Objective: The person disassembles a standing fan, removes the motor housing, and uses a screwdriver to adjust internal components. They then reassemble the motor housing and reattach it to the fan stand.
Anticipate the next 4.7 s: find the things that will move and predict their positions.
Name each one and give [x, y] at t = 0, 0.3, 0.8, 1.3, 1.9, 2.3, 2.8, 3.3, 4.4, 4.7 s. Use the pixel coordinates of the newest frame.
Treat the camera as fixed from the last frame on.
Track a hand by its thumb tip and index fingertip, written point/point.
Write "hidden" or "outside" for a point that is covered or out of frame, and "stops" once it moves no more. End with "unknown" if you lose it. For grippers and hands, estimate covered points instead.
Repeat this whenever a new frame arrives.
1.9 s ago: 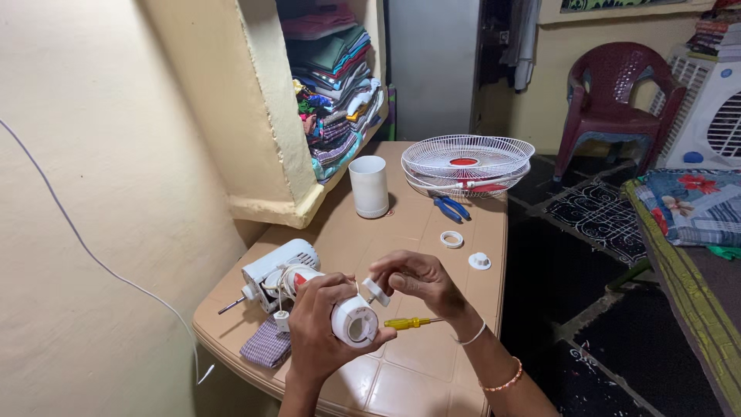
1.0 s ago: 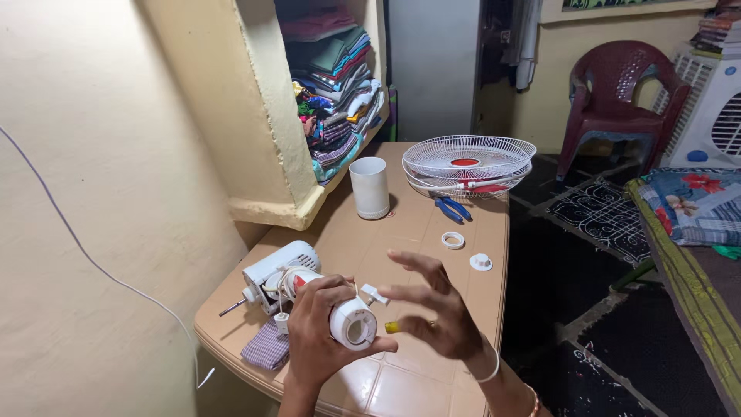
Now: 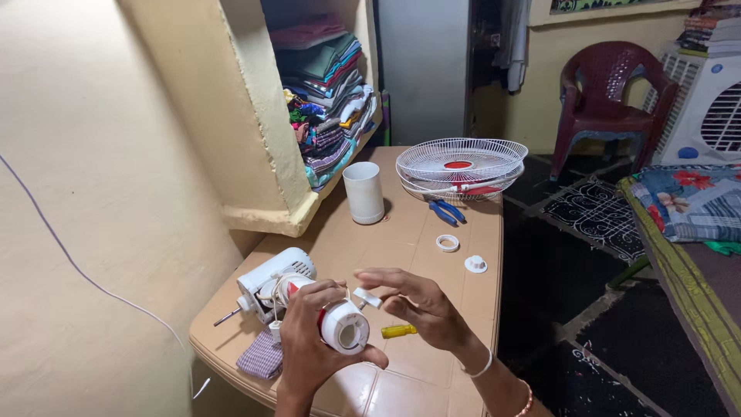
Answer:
white and red fan motor assembly: [295, 290] [295, 289] [291, 287] [293, 285] [296, 292] [296, 306] [307, 312] stops
left hand: [389, 360]/[336, 294] [388, 360]/[336, 296] [373, 356]/[323, 289] [376, 357]/[326, 290] [356, 356]/[306, 298] [287, 354]/[310, 338] [285, 307]/[325, 299] [288, 312]/[322, 307] [290, 309]/[318, 302] [284, 291]/[311, 302]
right hand: [385, 304]/[367, 278] [372, 308]/[355, 295] [362, 299]/[343, 286] [368, 309]/[350, 292] [349, 373]/[330, 316] [365, 395]/[346, 338] [387, 410]/[377, 363] [407, 401]/[395, 379] [409, 407]/[410, 378] [414, 378]/[409, 352]

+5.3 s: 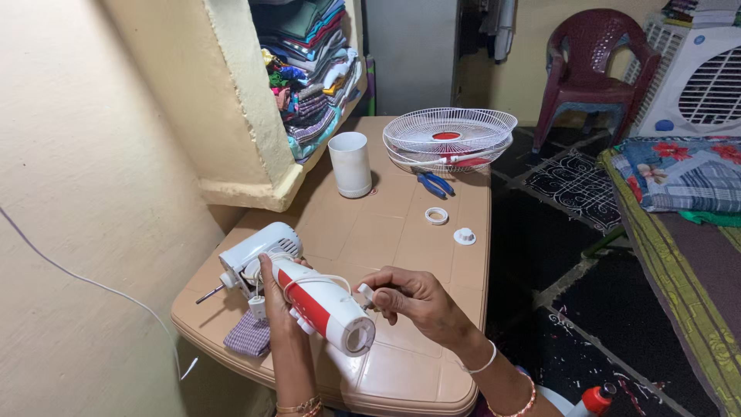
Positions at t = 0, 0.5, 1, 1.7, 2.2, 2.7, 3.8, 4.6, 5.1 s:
white and red fan motor assembly: [291, 279] [289, 280] [287, 275] [314, 295] [366, 224] [545, 208] [626, 278] [621, 292] [624, 288]
left hand: [259, 253]/[290, 264] [259, 254]/[290, 263] [255, 254]/[286, 256] [313, 274]/[319, 280] [408, 241]/[395, 234] [634, 266]/[617, 272] [665, 341]/[668, 338] [642, 343]/[641, 338] [642, 339]/[639, 333]
right hand: [378, 294]/[361, 291] [376, 296]/[360, 295] [379, 306]/[356, 279] [429, 375]/[409, 338] [497, 386]/[491, 328] [629, 376]/[646, 343] [603, 376]/[634, 363] [610, 382]/[629, 362] [605, 385]/[602, 358]

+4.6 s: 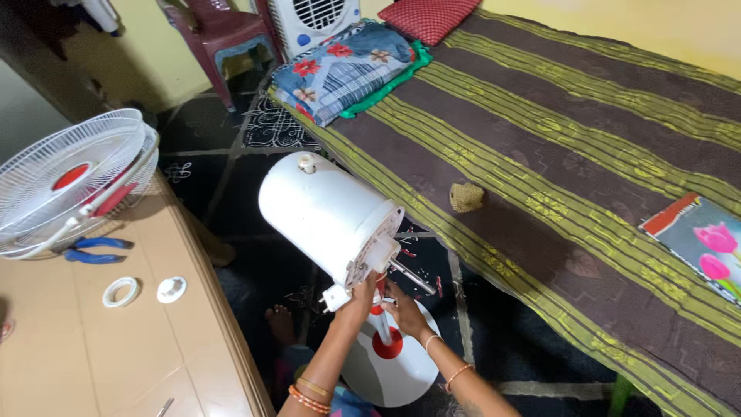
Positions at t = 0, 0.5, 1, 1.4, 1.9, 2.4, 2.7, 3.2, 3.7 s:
white and red fan motor assembly: [342, 234] [343, 228] [340, 230] [339, 229] [338, 227] [347, 222] [342, 205] [321, 210] [303, 211]
left hand: [372, 272]/[371, 265] [370, 270]/[367, 263] [369, 279]/[362, 267] [369, 277]/[363, 259] [378, 272]/[375, 269] [384, 270]/[376, 263] [396, 263]/[378, 254] [381, 265]/[370, 256] [381, 263]/[373, 254]
right hand: [382, 305]/[384, 277] [383, 307]/[371, 285] [384, 311]/[376, 281] [382, 303]/[382, 258] [376, 321]/[373, 297] [375, 310]/[383, 302] [362, 309]/[382, 303] [388, 308]/[391, 286] [388, 286]/[380, 274]

